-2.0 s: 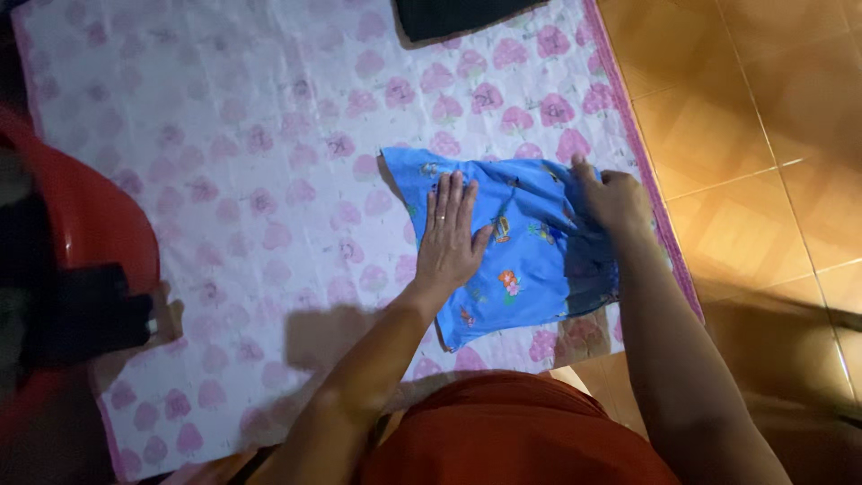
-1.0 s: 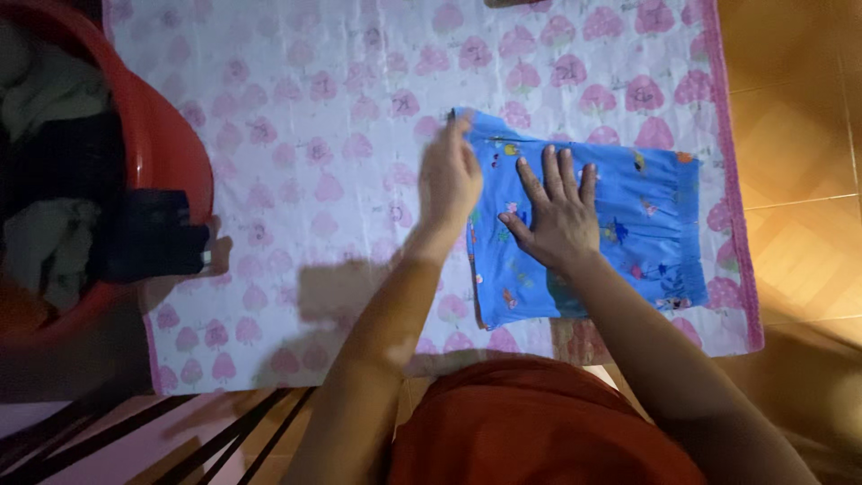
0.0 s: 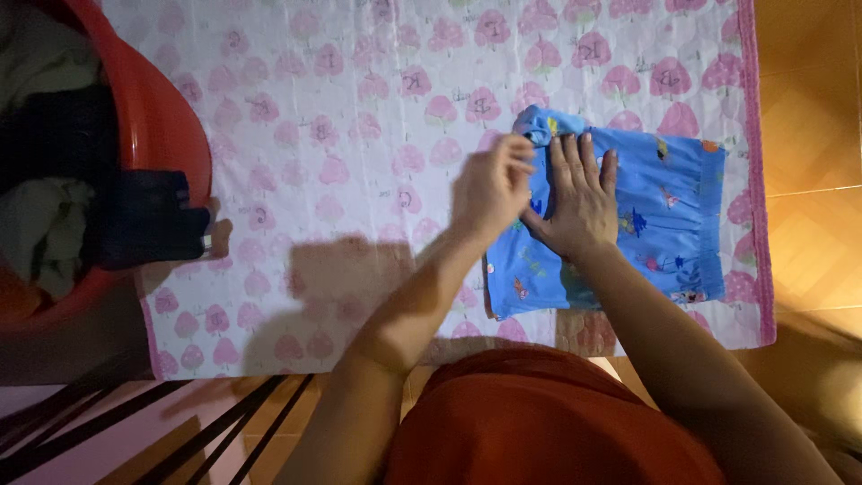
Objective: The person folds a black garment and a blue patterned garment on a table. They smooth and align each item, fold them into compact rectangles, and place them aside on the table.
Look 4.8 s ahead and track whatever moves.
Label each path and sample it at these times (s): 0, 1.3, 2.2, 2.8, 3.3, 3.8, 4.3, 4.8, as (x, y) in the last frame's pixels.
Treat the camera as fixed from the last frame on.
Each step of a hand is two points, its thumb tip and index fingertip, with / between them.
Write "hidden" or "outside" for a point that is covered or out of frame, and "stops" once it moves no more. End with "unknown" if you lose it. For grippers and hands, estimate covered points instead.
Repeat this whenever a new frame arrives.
blue patterned shorts: (603, 220) (599, 215) (607, 200) (603, 197) (614, 208) (610, 210) (607, 211) (607, 202)
left hand: (517, 169)/(525, 151) (473, 73)/(464, 79) (511, 191)/(495, 202) (502, 192)/(499, 188) (526, 137)/(513, 134) (496, 90)/(487, 112) (474, 82)/(462, 70) (500, 88)/(506, 57)
right hand: (519, 203)/(561, 134) (519, 207)/(547, 142) (515, 209)/(538, 194) (534, 152)/(543, 153) (542, 160)/(548, 166) (492, 213)/(494, 172) (488, 226)/(492, 172) (579, 151)/(593, 108)

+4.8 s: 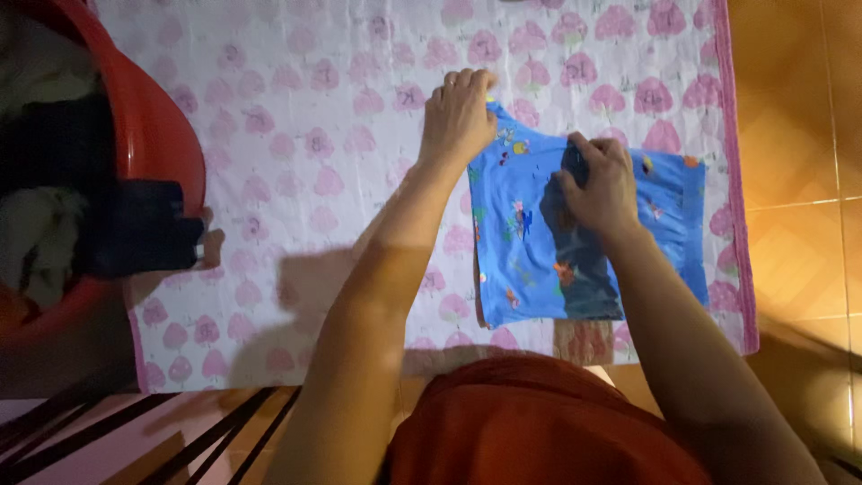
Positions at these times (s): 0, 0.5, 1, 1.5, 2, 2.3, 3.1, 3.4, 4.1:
blue patterned shorts: (585, 226) (589, 232) (576, 229) (578, 236) (574, 232) (579, 237) (583, 237) (583, 236) (615, 215)
left hand: (484, 110)/(490, 80) (497, 196)/(502, 187) (511, 278)/(501, 254) (453, 193)/(449, 190) (447, 176)/(442, 182) (467, 208)/(451, 223) (497, 257)/(489, 202) (518, 250)/(498, 190) (658, 243)/(640, 172)
right hand: (559, 175)/(574, 134) (579, 201)/(578, 175) (564, 246)/(558, 219) (507, 221)/(522, 169) (487, 223)/(529, 162) (499, 228)/(526, 171) (498, 242)/(518, 191) (516, 236)/(521, 194) (679, 257)/(681, 228)

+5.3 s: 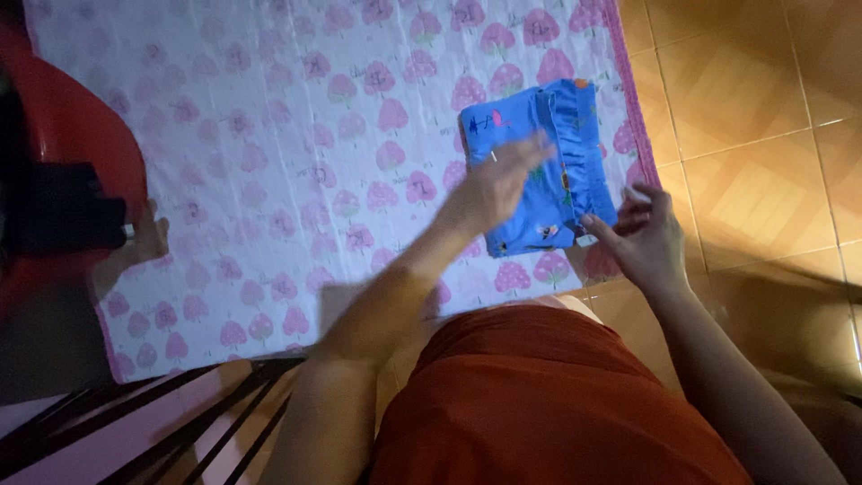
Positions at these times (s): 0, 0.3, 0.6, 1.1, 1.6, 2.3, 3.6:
blue patterned shorts: (539, 168) (547, 172) (544, 168) (523, 162) (455, 189) (435, 148) outside
left hand: (524, 176)/(553, 148) (537, 137)/(526, 81) (549, 133)/(533, 93) (510, 117)/(492, 89) (409, 179)/(412, 163) (366, 159)/(348, 91) outside
right hand: (584, 223)/(637, 188) (574, 266)/(573, 278) (544, 239)/(526, 254) (547, 222)/(543, 228) (509, 208)/(506, 198) (512, 148)/(500, 127) outside

